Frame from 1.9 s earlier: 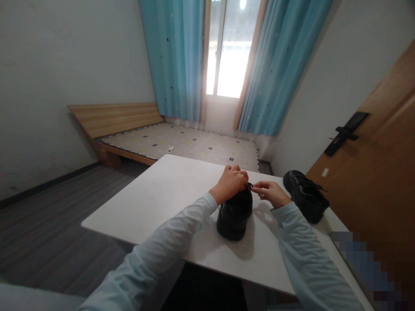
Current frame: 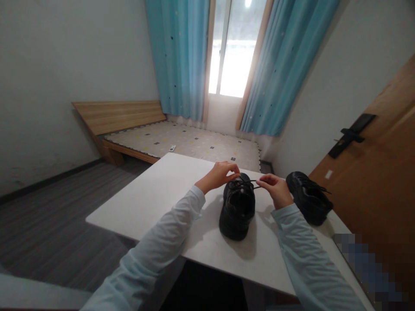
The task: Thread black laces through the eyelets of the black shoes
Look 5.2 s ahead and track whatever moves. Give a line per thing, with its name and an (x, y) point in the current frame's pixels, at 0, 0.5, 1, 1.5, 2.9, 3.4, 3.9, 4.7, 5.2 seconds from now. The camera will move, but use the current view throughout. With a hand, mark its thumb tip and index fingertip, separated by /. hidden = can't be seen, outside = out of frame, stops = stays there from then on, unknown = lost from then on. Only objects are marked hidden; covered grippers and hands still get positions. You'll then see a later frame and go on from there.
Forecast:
black shoelace: (250, 182) (253, 181) (240, 174) (229, 177) (225, 185) (234, 184) (231, 186) (232, 188) (237, 185)
left hand: (240, 176)/(238, 175) (239, 173)/(238, 173) (222, 149)/(221, 153) (224, 152)/(221, 156) (229, 172)/(234, 176) (232, 185)/(234, 184) (234, 186)/(235, 185) stops
right hand: (255, 181)/(259, 179) (268, 180)/(268, 181) (262, 185)/(261, 184) (243, 195)/(243, 177) (247, 185)/(244, 183) (246, 185)/(242, 187) (245, 185)/(240, 186) (242, 189)/(239, 188) (241, 187)/(241, 189)

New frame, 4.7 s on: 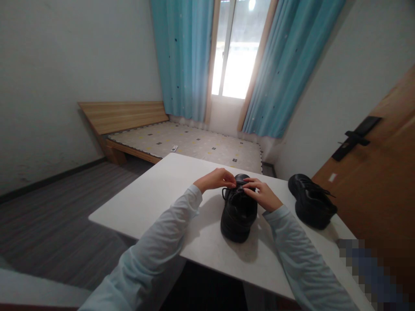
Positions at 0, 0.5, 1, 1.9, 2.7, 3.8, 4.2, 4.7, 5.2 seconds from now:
black shoelace: (233, 188) (238, 186) (252, 179) (261, 186) (256, 184) (254, 190) (254, 188) (245, 181) (256, 185)
left hand: (236, 188)/(235, 188) (237, 186)/(237, 186) (245, 189)/(246, 178) (241, 198)/(246, 183) (244, 198)/(249, 182) (252, 194)/(251, 191) (252, 190)/(251, 188) (247, 173)/(244, 174) (254, 197)/(246, 194)
right hand: (243, 189)/(240, 189) (242, 187)/(243, 189) (260, 174)/(261, 178) (301, 167)/(304, 171) (255, 189)/(259, 191) (251, 189)/(256, 188) (250, 189)/(253, 185) (249, 186)/(246, 184) (265, 174)/(260, 176)

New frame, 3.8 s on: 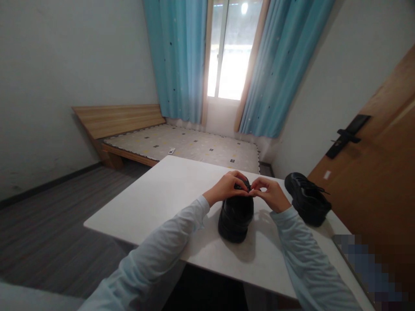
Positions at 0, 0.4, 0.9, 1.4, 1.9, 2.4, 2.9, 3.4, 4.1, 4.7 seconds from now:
black shoelace: (251, 191) (251, 189) (242, 183) (252, 187) (253, 188) (246, 184) (248, 182) (250, 181) (243, 189) (243, 190)
left hand: (249, 196)/(248, 192) (248, 192)/(248, 189) (243, 175)/(240, 176) (251, 199)/(243, 196) (249, 205)/(235, 199) (239, 171)/(236, 187) (247, 175)/(245, 185) (251, 185)/(249, 185) (239, 183)/(237, 182) (234, 180)/(232, 183)
right hand: (247, 190)/(252, 190) (247, 191)/(249, 186) (245, 188)/(243, 186) (261, 176)/(255, 177) (264, 173)/(259, 176) (245, 186)/(242, 182) (248, 182)/(247, 183) (250, 180)/(245, 177) (249, 181)/(250, 186) (249, 183)/(253, 187)

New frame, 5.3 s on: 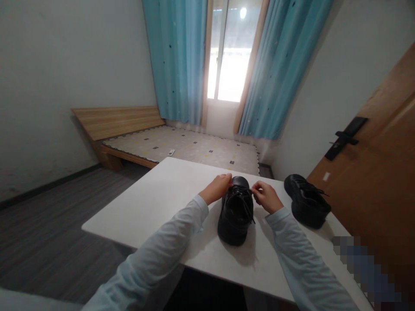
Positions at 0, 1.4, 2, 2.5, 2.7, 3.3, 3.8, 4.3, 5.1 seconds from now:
left hand: (231, 185)/(232, 184) (236, 182)/(235, 187) (244, 186)/(238, 189) (238, 183)/(235, 189) (236, 184)/(233, 187) (233, 186)/(229, 188) (233, 189)/(228, 190) (242, 189)/(243, 187) (244, 189)/(241, 190)

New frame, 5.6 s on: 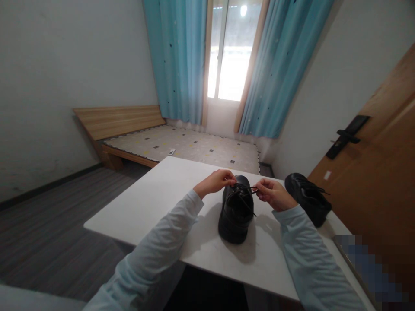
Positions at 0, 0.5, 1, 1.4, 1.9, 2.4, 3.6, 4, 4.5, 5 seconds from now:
left hand: (236, 183)/(236, 184) (241, 186)/(237, 188) (240, 182)/(235, 184) (242, 176)/(237, 181) (238, 179)/(233, 183) (234, 186)/(228, 187) (239, 185)/(233, 185) (240, 179)/(236, 182) (246, 183)/(242, 183) (247, 186)/(247, 184)
right hand: (255, 184)/(258, 188) (249, 189)/(252, 191) (252, 186)/(253, 189) (253, 180)/(252, 186) (255, 179)/(257, 188) (252, 187)/(258, 193) (232, 202)/(232, 198) (239, 189)/(241, 191) (243, 185)/(245, 186) (243, 184)/(253, 182)

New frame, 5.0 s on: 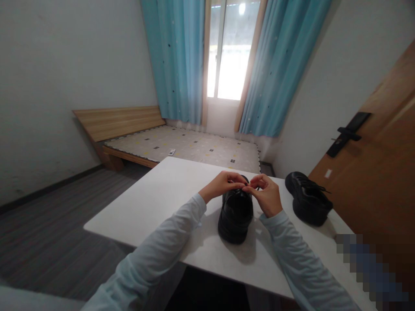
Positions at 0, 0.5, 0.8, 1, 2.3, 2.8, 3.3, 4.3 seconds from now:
black shoelace: (245, 187) (244, 184) (245, 185) (246, 186) (257, 210) (236, 173) (234, 174) (242, 185)
left hand: (247, 187)/(246, 185) (245, 181)/(243, 180) (250, 180)/(247, 179) (250, 179)/(249, 179) (256, 210)/(262, 215) (231, 144)/(229, 144) (222, 158)/(221, 158) (244, 181)/(239, 187)
right hand: (242, 185)/(252, 183) (235, 193)/(240, 181) (232, 193)/(239, 179) (233, 193)/(242, 175) unknown

